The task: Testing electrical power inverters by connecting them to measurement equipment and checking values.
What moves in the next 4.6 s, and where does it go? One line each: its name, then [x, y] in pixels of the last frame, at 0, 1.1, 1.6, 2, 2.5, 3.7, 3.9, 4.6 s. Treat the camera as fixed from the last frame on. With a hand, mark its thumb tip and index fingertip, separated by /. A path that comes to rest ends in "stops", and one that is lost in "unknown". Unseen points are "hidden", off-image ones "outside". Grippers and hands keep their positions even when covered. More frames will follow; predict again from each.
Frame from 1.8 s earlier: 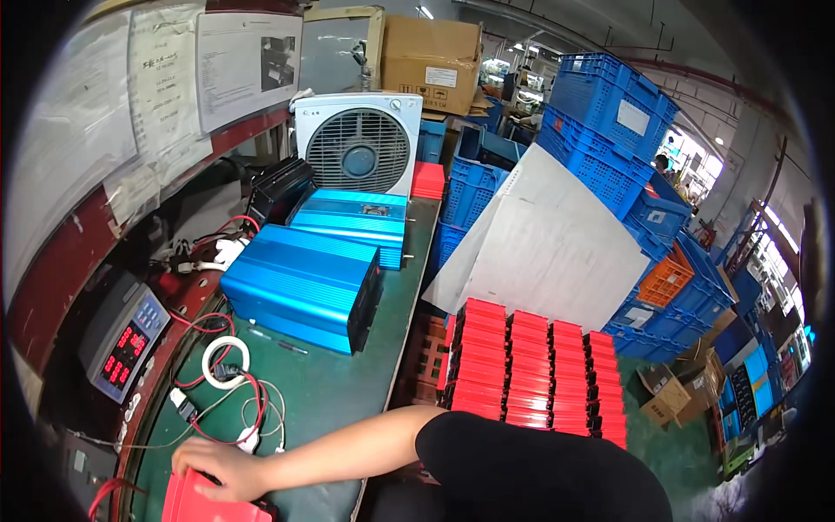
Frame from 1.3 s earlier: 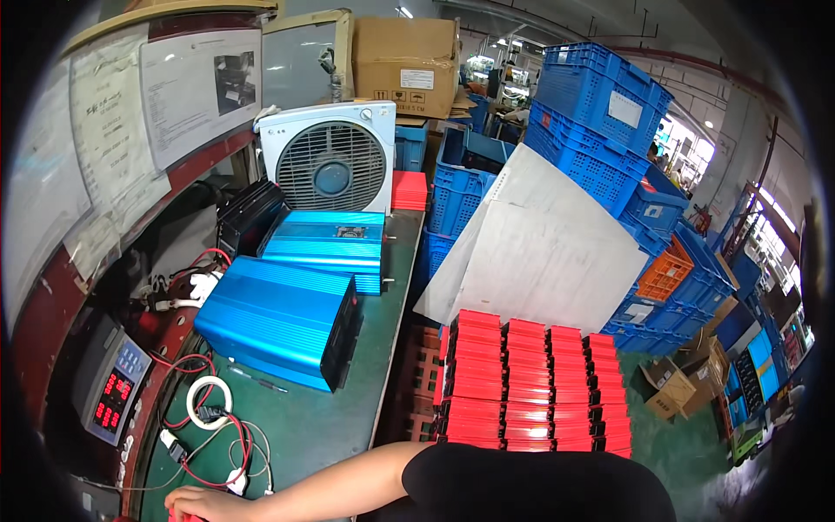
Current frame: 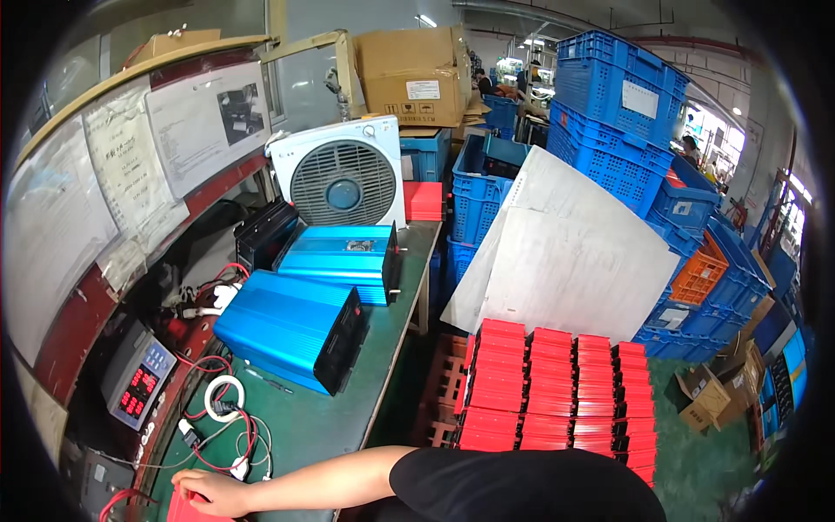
red power inverter: [193, 510] outside outside outside [212, 511] outside outside outside
right hand: [198, 504]/[195, 496] [199, 508]/[192, 500] [204, 501]/[196, 494] [207, 492]/[200, 487] [221, 461]/[204, 444] outside/[276, 518] [219, 507]/[276, 512] [173, 497]/[171, 489]

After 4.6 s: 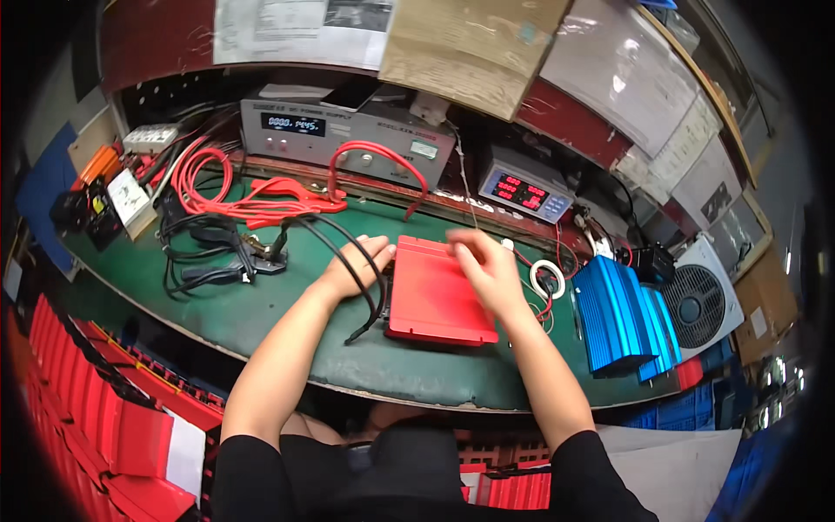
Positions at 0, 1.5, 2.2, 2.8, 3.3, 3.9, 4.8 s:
left hand: [392, 249]/[382, 255] [386, 255]/[385, 253] [384, 260]/[377, 257] [384, 263]/[378, 256] [385, 262]/[376, 260] [387, 263]/[379, 262] [359, 272]/[358, 282]
right hand: [460, 245]/[456, 240] [396, 233]/[407, 228] [395, 231]/[405, 224] [393, 228]/[405, 226] [394, 229]/[402, 223] [394, 224]/[403, 226] [391, 321]/[401, 309]

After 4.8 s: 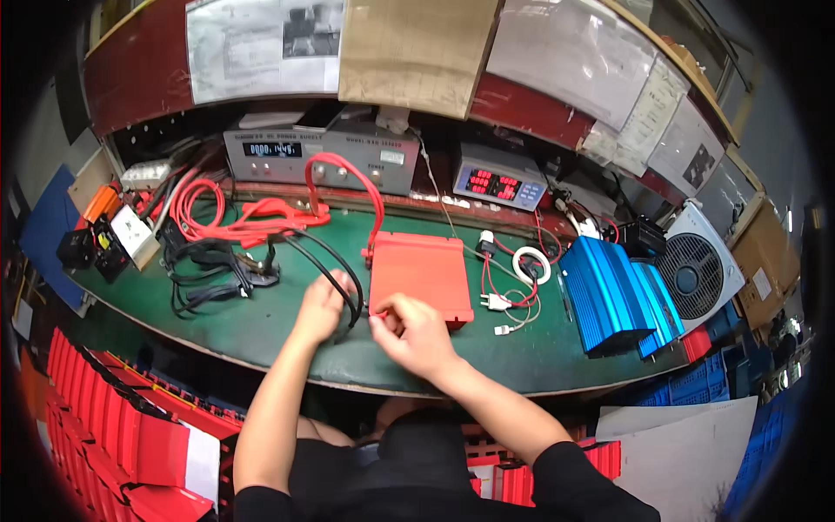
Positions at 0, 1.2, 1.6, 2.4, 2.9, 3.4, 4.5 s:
thick black power cable: [331, 261] [316, 246] [319, 254] [321, 250] [330, 251] [330, 247] [330, 256]
left hand: [345, 278]/[347, 288] [340, 271]/[345, 277] [348, 281]/[355, 281] [357, 296]/[359, 283] [352, 305]/[354, 289] [346, 297]/[345, 301] [318, 313]/[310, 308]
right hand: [373, 318]/[382, 306] [373, 282]/[375, 272] [371, 293]/[372, 281] [367, 294]/[369, 279] [359, 294]/[366, 280] [358, 292]/[369, 283] [346, 294]/[358, 282]

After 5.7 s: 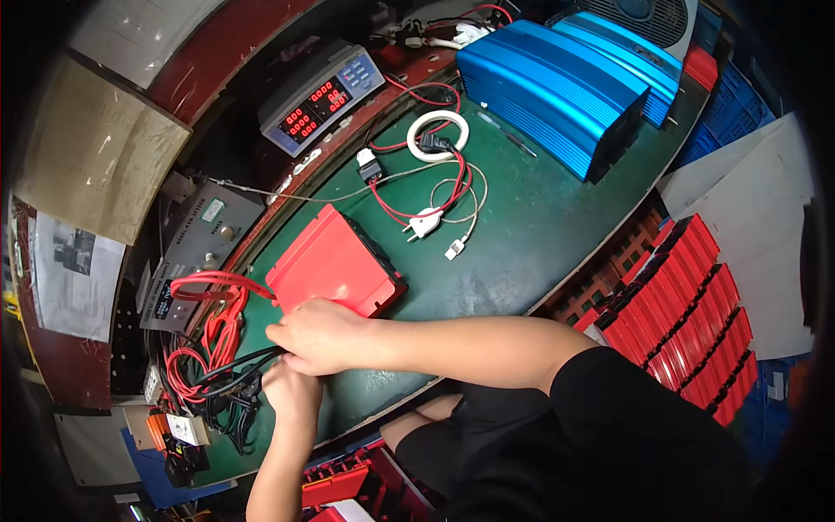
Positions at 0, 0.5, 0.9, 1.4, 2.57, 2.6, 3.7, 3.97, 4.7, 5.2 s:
red power inverter: [334, 268] [334, 268] [334, 268] [334, 296] stops
thin white USB cable: [455, 249] [455, 249] [455, 249] [386, 269] [392, 284] [391, 283] [383, 284] stops
white plug with red wires: [425, 223] [425, 223] [425, 223] [425, 223] [425, 223] [425, 223] [395, 245] [394, 253] [395, 256] [388, 260]
left hand: [303, 362]/[298, 355] [306, 344]/[303, 344] [295, 370]/[286, 377] [345, 256]/[323, 236] [351, 273]/[330, 243] stops
right hand: [291, 357]/[290, 337] [294, 351]/[293, 329] [474, 248]/[446, 231] [394, 273]/[390, 259] [404, 295]/[401, 274] [404, 294]/[400, 273] [422, 255]/[410, 236] [422, 257]/[407, 241] [418, 258]/[405, 241] [410, 264]/[401, 247]

